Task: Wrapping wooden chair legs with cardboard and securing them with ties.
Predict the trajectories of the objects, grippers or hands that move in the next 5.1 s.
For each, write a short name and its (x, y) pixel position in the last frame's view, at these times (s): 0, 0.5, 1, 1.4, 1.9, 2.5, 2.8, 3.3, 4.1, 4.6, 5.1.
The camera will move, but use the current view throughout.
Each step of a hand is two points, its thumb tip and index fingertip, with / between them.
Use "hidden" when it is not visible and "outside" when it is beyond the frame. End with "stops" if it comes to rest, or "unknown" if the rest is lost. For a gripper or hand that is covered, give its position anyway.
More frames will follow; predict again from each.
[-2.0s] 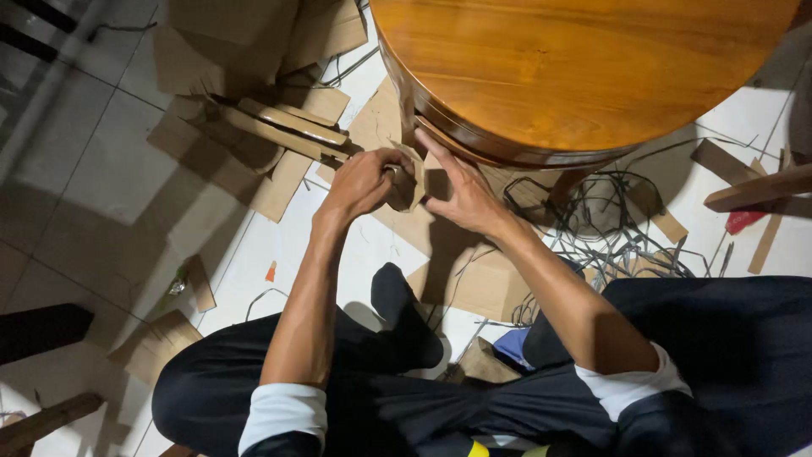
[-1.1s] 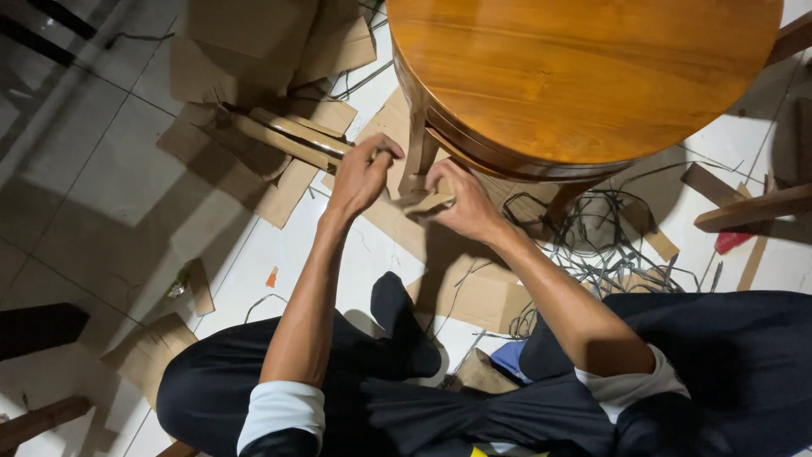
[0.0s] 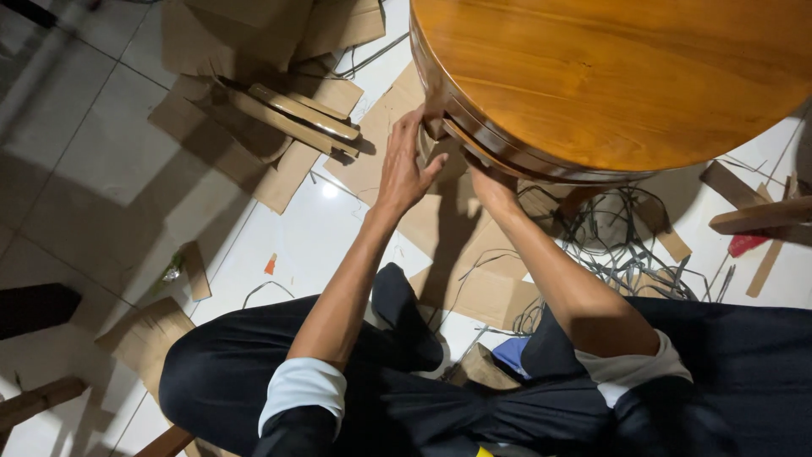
creased brown cardboard sheet: (431, 147) (437, 142) (435, 151) (435, 175) (447, 135) outside outside outside outside outside outside
left hand: (444, 158)/(424, 104) (443, 148)/(427, 109) (450, 152)/(432, 111) (424, 191)/(414, 174) (374, 206)/(268, 177) outside outside outside outside outside outside
right hand: (454, 171)/(465, 167) (447, 175)/(450, 178) (448, 180)/(446, 171) (441, 195)/(465, 162) (525, 172)/(526, 99) outside outside outside outside outside outside

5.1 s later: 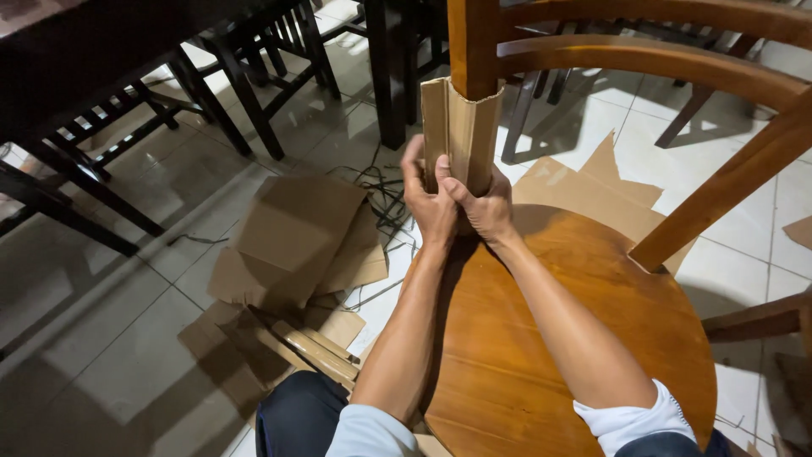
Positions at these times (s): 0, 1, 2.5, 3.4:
creased brown cardboard sheet: (462, 145) (461, 141) (475, 135) (467, 141)
left hand: (444, 160)/(418, 145) (441, 167)/(439, 162) (462, 164)/(453, 146) (480, 170)/(422, 147)
right hand: (436, 177)/(455, 158) (455, 199)/(501, 156) (479, 181)/(481, 161) (494, 174)/(473, 171)

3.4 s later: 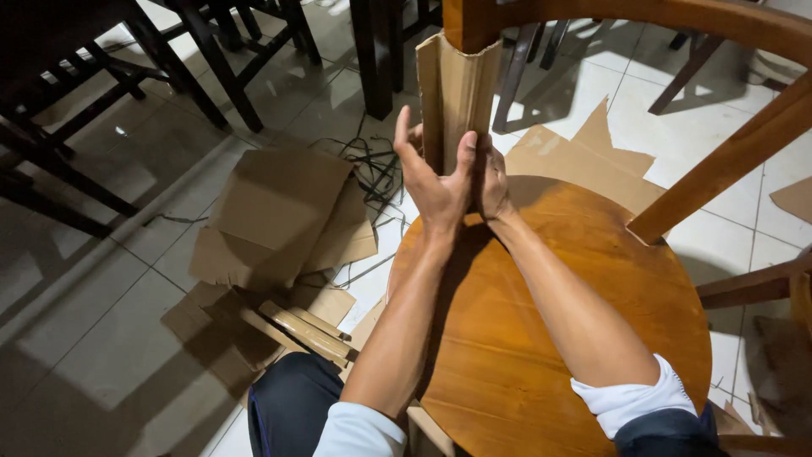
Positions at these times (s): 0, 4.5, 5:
creased brown cardboard sheet: (459, 108) (446, 169) (487, 122)
bunch of gray ties: hidden outside (732, 258)
left hand: (475, 140)/(410, 114) (424, 143)/(419, 154) (488, 139)/(457, 116)
right hand: (488, 144)/(465, 141) outside (752, 228)/(691, 221)

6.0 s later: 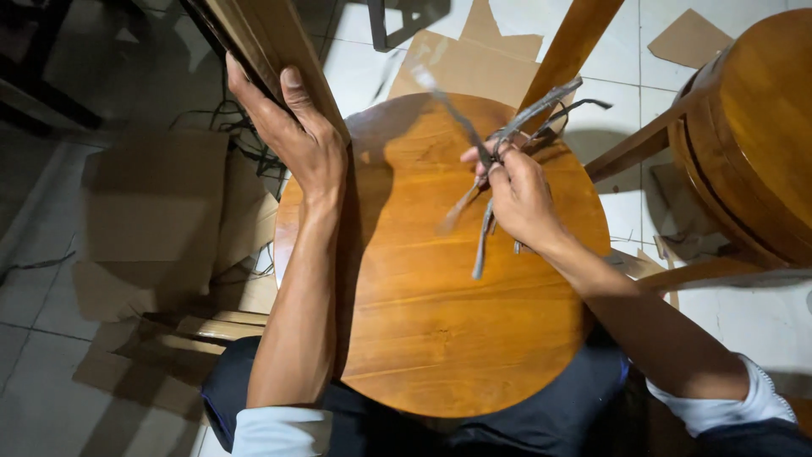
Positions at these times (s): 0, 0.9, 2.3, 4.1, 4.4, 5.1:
creased brown cardboard sheet: (279, 63) (280, 92) outside (316, 228) (362, 198) (481, 223)
wooden chair with round seat: (444, 254) (438, 230) (470, 59) (432, 141) (466, 132) (504, 122)
bunch of gray ties: (495, 152) (590, 146) outside (293, 18) (352, 4) (412, 6)
left hand: (281, 75)/(230, 49) (293, 104)/(258, 94) outside (338, 199)/(322, 240) (368, 154)/(328, 236) (467, 184)/(468, 259)
right hand: (495, 165)/(468, 163) (566, 129)/(575, 139) outside outside outside outside

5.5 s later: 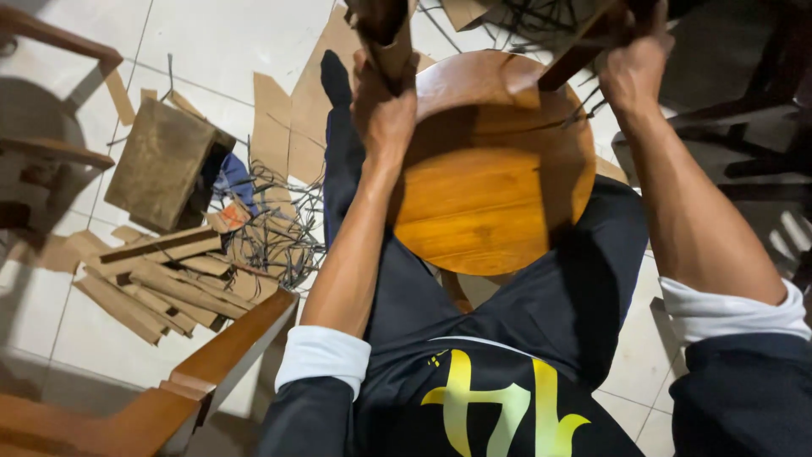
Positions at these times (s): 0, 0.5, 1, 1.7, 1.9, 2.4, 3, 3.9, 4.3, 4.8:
creased brown cardboard sheet: (387, 48) (385, 53) (384, 66) (377, 69) (378, 68) (377, 65) (378, 62) (375, 63) (375, 64) (383, 67)
bunch of gray ties: (586, 99) (502, 134) (447, 132) (442, 166) (442, 166) (434, 153) (436, 164) (437, 165) (461, 166) (563, 240)
left hand: (417, 57)/(368, 56) (409, 68)/(372, 69) (388, 87)/(367, 58) (361, 81)/(354, 78) (367, 72)/(358, 73) (373, 71)/(359, 70) (395, 81)/(358, 69) (390, 80)/(359, 72) (394, 76)/(356, 71) (400, 67)/(363, 32)
right hand: (631, 25)/(632, 2) (511, 127)/(500, 131) (439, 145)/(443, 150) (440, 176)/(444, 170) (439, 176)/(443, 170) (434, 164)/(435, 156) (437, 174)/(438, 172) (438, 175)/(437, 169) (464, 178)/(462, 174) (579, 242)/(575, 234)

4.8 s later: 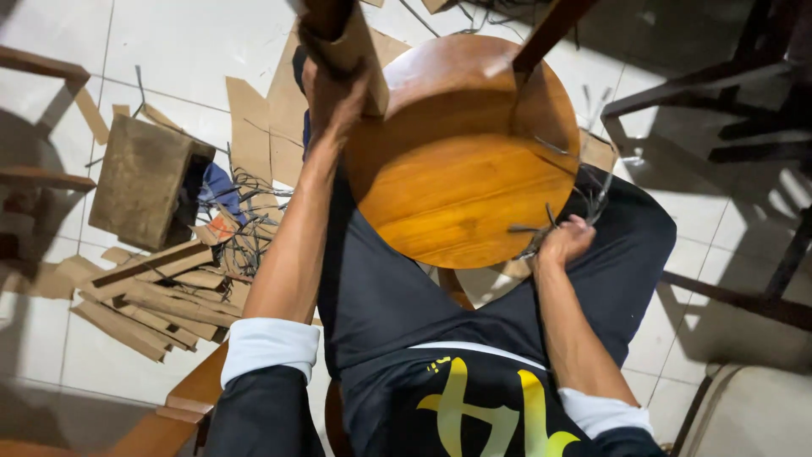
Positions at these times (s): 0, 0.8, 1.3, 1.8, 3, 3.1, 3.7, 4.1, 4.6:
creased brown cardboard sheet: (350, 61) (355, 97) (598, 62) (678, 111) (648, 110) (640, 107) (650, 115) (651, 108) (648, 108)
wooden chair with round seat: (462, 152) (469, 185) (589, 193) (617, 227) (608, 230) stops
bunch of gray ties: (558, 222) (583, 215) hidden hidden (622, 230) (620, 230) (617, 230) (613, 253) (617, 244)
left hand: (367, 60)/(324, 25) (375, 93)/(354, 75) (611, 77)/(605, 50) (682, 128)/(688, 108) (666, 125)/(662, 98) (660, 126)/(657, 97) (662, 129)/(657, 116) (669, 125)/(659, 108) (662, 133)/(653, 96)
right hand: (575, 223)/(570, 215) (570, 252)/(572, 246) (642, 318)/(639, 314) (679, 293)/(669, 296) (606, 245)/(605, 237) (607, 244)/(603, 236) (610, 232)/(625, 219) (605, 255)/(640, 236) (623, 245)/(633, 219)

